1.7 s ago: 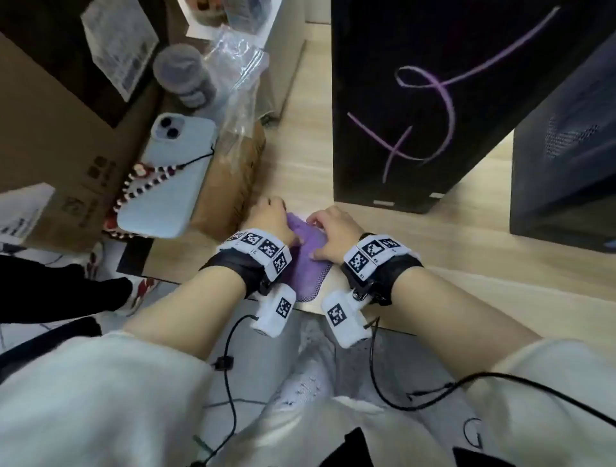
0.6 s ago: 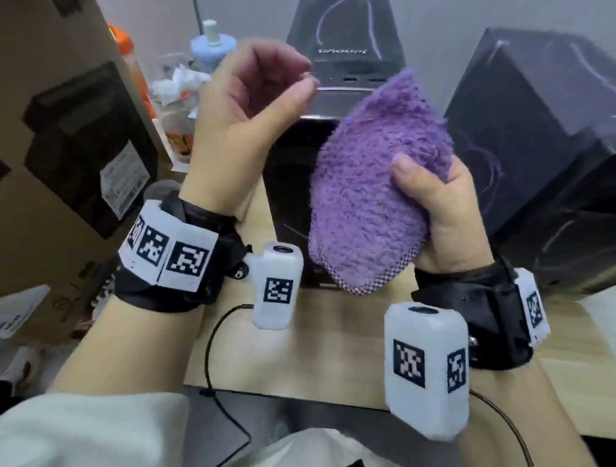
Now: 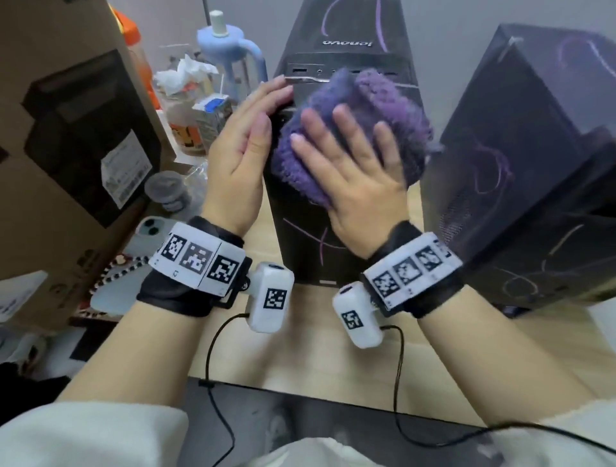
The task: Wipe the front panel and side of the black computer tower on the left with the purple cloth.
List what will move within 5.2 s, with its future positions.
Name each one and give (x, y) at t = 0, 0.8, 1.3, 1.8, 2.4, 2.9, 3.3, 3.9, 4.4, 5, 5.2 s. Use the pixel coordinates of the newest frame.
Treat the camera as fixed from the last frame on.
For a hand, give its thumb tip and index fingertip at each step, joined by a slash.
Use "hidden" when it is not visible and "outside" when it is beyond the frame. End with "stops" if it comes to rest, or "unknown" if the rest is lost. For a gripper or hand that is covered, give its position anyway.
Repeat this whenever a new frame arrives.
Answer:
purple cloth: (351, 135) (337, 156) (338, 249) (352, 242) (320, 282) (340, 220) (318, 155) (350, 286) (395, 129) (346, 254) (343, 215)
black Lenovo computer tower: (342, 140) (342, 140) (342, 140) (342, 140) (342, 140) (342, 140) (342, 140) (342, 140) (343, 146) (318, 135) (306, 125)
left hand: (268, 116)/(288, 96) (262, 116)/(288, 94) (286, 155)/(251, 107) (274, 192)/(269, 178) (280, 190)/(271, 173) (269, 180)/(280, 166) (242, 175)/(265, 178) (298, 194)/(263, 175) (292, 186)/(257, 167) (255, 177)/(224, 137) (290, 137)/(233, 77)
right hand: (323, 168)/(301, 133) (315, 188)/(291, 149) (346, 261)/(316, 248) (359, 251)/(326, 232) (321, 294)/(298, 278) (346, 225)/(317, 216) (313, 185)/(286, 160) (351, 300)/(327, 286) (363, 160)/(355, 117) (338, 252)/(329, 246) (334, 207)/(329, 202)

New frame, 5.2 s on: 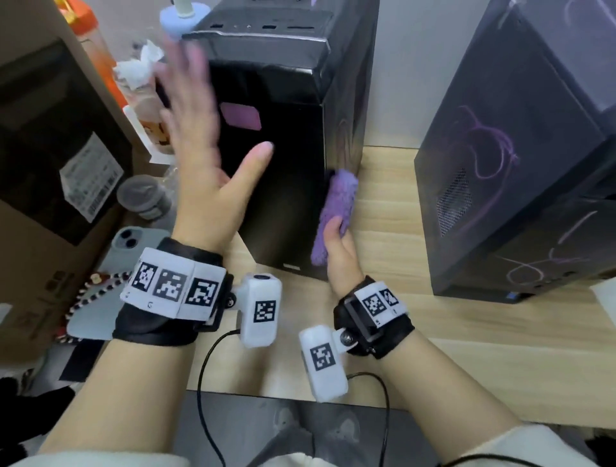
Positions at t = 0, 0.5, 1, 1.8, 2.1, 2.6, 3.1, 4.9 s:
purple cloth: (335, 214) (357, 187) (336, 88) (368, 102) (361, 166) (346, 189) (336, 206) hidden
black Lenovo computer tower: (284, 125) (281, 100) (314, 62) (378, 56) (372, 67) (383, 62) (387, 60) hidden
left hand: (268, 137)/(197, 71) (348, 117)/(331, 44) (339, 89)/(318, 43) (355, 122)/(350, 76) (353, 122)/(346, 78) (330, 123)/(325, 80) (311, 123)/(305, 80) unknown
right hand: (325, 207)/(319, 200) (345, 165)/(336, 185) (341, 94)/(321, 64) (368, 82)/(343, 108) (350, 146)/(336, 172) (339, 174)/(324, 190) (319, 205)/(324, 211) unknown

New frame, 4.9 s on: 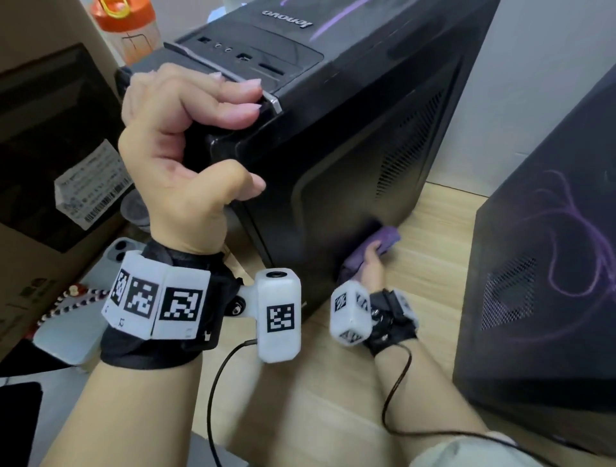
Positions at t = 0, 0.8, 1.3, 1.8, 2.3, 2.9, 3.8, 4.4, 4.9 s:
purple cloth: hidden hidden (333, 293) (329, 228) (321, 56) (294, 48) (316, 3) outside (312, 0)
black Lenovo computer tower: hidden hidden (310, 172) (287, 175) (255, 161) (254, 162) (295, 153) (297, 154) (296, 162)

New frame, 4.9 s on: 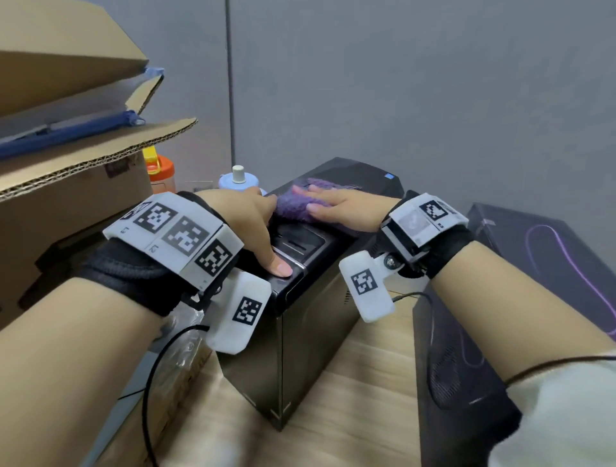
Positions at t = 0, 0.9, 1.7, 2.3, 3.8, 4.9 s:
purple cloth: (308, 199) (322, 229) (305, 243) (275, 239) (341, 167) (282, 204)
black Lenovo computer tower: (303, 284) (295, 291) (290, 295) (292, 294) (295, 286) (302, 282)
left hand: (295, 277)/(273, 214) (297, 279)/(247, 202) (296, 283)/(256, 211) (261, 266)/(244, 206) (286, 264)/(264, 215) (280, 260)/(266, 182)
right hand: (307, 210)/(298, 188) (320, 235)/(303, 235) (281, 255)/(301, 255) (264, 245)/(276, 265) (345, 116)/(343, 142) (280, 214)/(285, 220)

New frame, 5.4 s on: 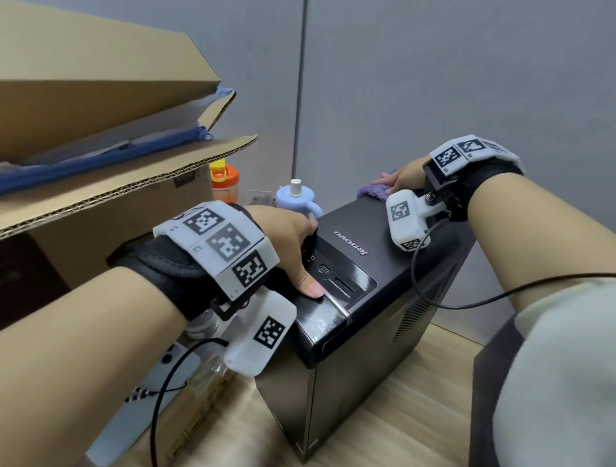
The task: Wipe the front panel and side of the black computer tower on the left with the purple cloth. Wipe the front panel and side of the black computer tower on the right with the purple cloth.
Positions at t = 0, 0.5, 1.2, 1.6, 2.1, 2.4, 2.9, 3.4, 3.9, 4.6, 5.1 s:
purple cloth: (385, 209) (432, 193) (367, 261) (350, 294) (437, 307) (484, 356) (390, 361) (451, 379) (338, 357) (233, 360) (245, 353)
black Lenovo computer tower: (345, 316) (349, 316) (343, 321) (344, 327) (389, 338) (419, 350) (403, 359) (406, 360) (394, 339) (394, 339) (365, 331)

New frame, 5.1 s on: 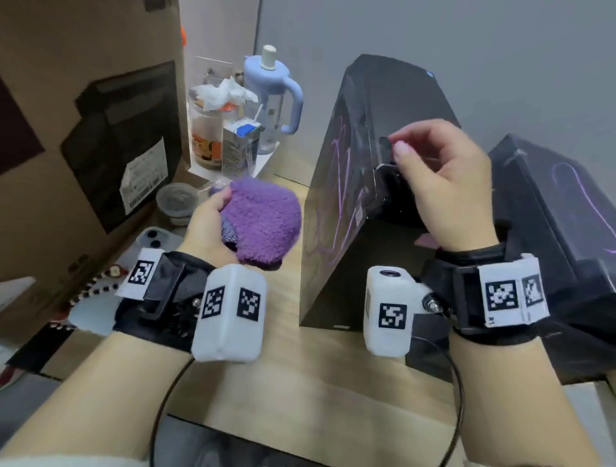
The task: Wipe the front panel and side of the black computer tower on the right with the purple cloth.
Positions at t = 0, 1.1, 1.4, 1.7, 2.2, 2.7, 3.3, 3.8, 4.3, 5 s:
purple cloth: (260, 221) (322, 255) (345, 231) (402, 160) (341, 266) (400, 138) (362, 179) (332, 229) (360, 149) (345, 246)
black Lenovo computer tower: (380, 188) (392, 192) (394, 190) (405, 193) (411, 195) (418, 190) (412, 188) (413, 192) (418, 187) (414, 191)
left hand: (239, 183)/(266, 187) (337, 250)/(347, 272) (352, 242)/(361, 253) (418, 187)/(397, 166) (357, 263)/(367, 283) (411, 158)/(388, 162) (380, 192)/(358, 188) (360, 247)/(383, 273) (378, 162)/(361, 164) (334, 242)/(371, 277)
right hand: (402, 139)/(389, 134) (411, 176)/(411, 123) (412, 182)/(402, 139) (426, 175)/(431, 128) (453, 194)/(433, 159) (450, 200)/(430, 160) (464, 205)/(442, 164) (464, 206)/(445, 164) (474, 206)/(455, 166) (476, 206)/(453, 167)

